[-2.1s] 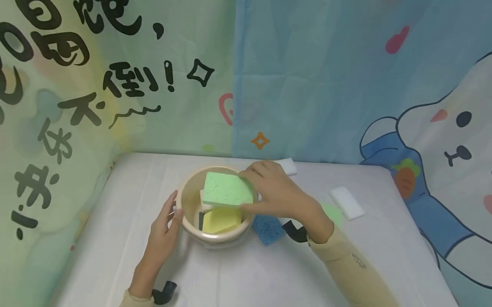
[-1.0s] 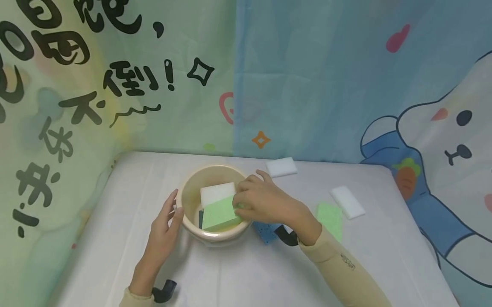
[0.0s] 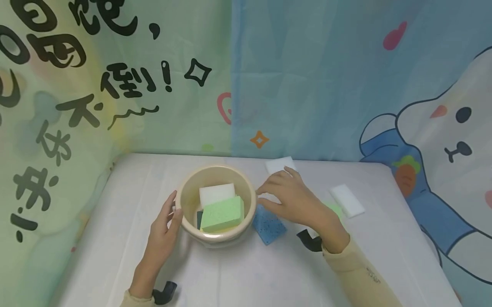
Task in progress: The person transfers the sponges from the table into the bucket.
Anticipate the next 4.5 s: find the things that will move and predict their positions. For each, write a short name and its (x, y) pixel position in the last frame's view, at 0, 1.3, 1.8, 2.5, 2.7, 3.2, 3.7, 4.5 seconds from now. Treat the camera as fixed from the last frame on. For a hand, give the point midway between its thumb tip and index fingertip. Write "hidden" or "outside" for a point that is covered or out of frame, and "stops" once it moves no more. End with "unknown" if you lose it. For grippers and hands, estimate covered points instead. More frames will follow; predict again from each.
white sponge: (347, 200) (347, 200) (345, 200) (346, 197) (342, 193) (323, 186) (301, 177) (252, 175)
right hand: (274, 196) (362, 199) (365, 209) (366, 204) (362, 201) (345, 190) (327, 181) (285, 177)

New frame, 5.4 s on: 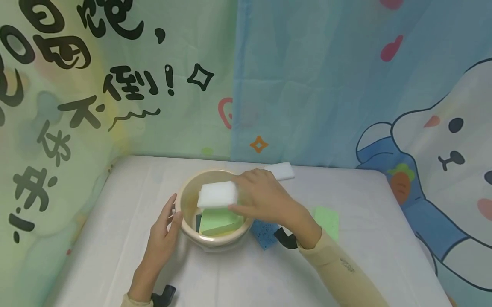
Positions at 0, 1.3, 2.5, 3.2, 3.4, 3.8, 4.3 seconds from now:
white sponge: (219, 194) (190, 211) stops
right hand: (248, 191) (219, 200) (274, 192) (314, 200) (326, 208) (339, 232) (334, 238)

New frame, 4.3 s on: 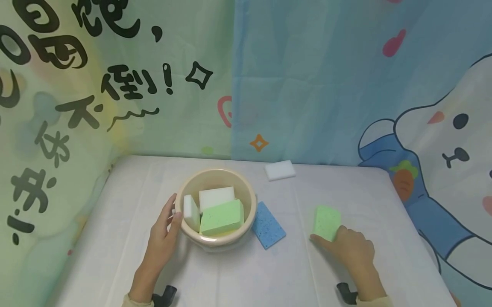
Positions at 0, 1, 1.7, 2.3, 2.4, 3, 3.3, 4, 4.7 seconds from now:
green sponge: (327, 223) (323, 219) (316, 212) (304, 202) (301, 199) (274, 186) (246, 184) (217, 190) (216, 192)
right hand: (336, 237) (341, 225) (335, 212) (327, 202) (324, 200) (301, 187) (274, 184) (242, 185) (255, 175)

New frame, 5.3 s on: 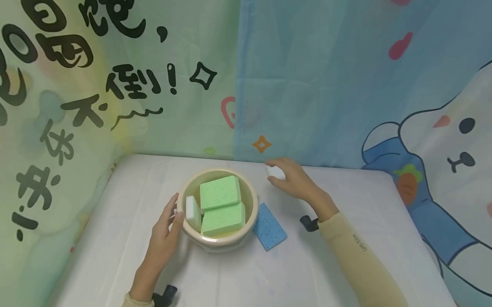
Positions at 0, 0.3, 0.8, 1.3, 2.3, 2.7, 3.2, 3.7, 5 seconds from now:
white sponge: (277, 172) (277, 172) (277, 172) (279, 170) (282, 174) (270, 179) (229, 198) (210, 211) (209, 210)
right hand: (282, 170) (288, 167) (298, 167) (303, 168) (306, 173) (293, 176) (258, 184) (232, 185) (282, 189)

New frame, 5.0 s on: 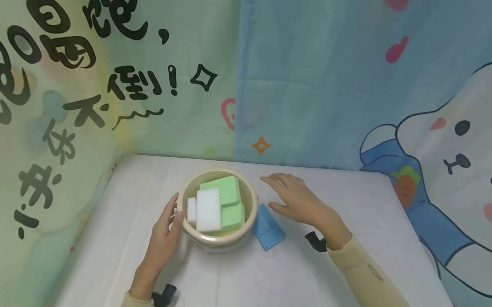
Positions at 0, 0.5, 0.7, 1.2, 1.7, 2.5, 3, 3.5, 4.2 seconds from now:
blue sponge: (268, 228) (268, 228) (268, 228) (264, 223) (263, 222) (276, 200) (273, 182) (231, 186) (210, 201)
right hand: (280, 189) (284, 201) (284, 209) (280, 223) (281, 223) (298, 201) (293, 184) (257, 186) (235, 199)

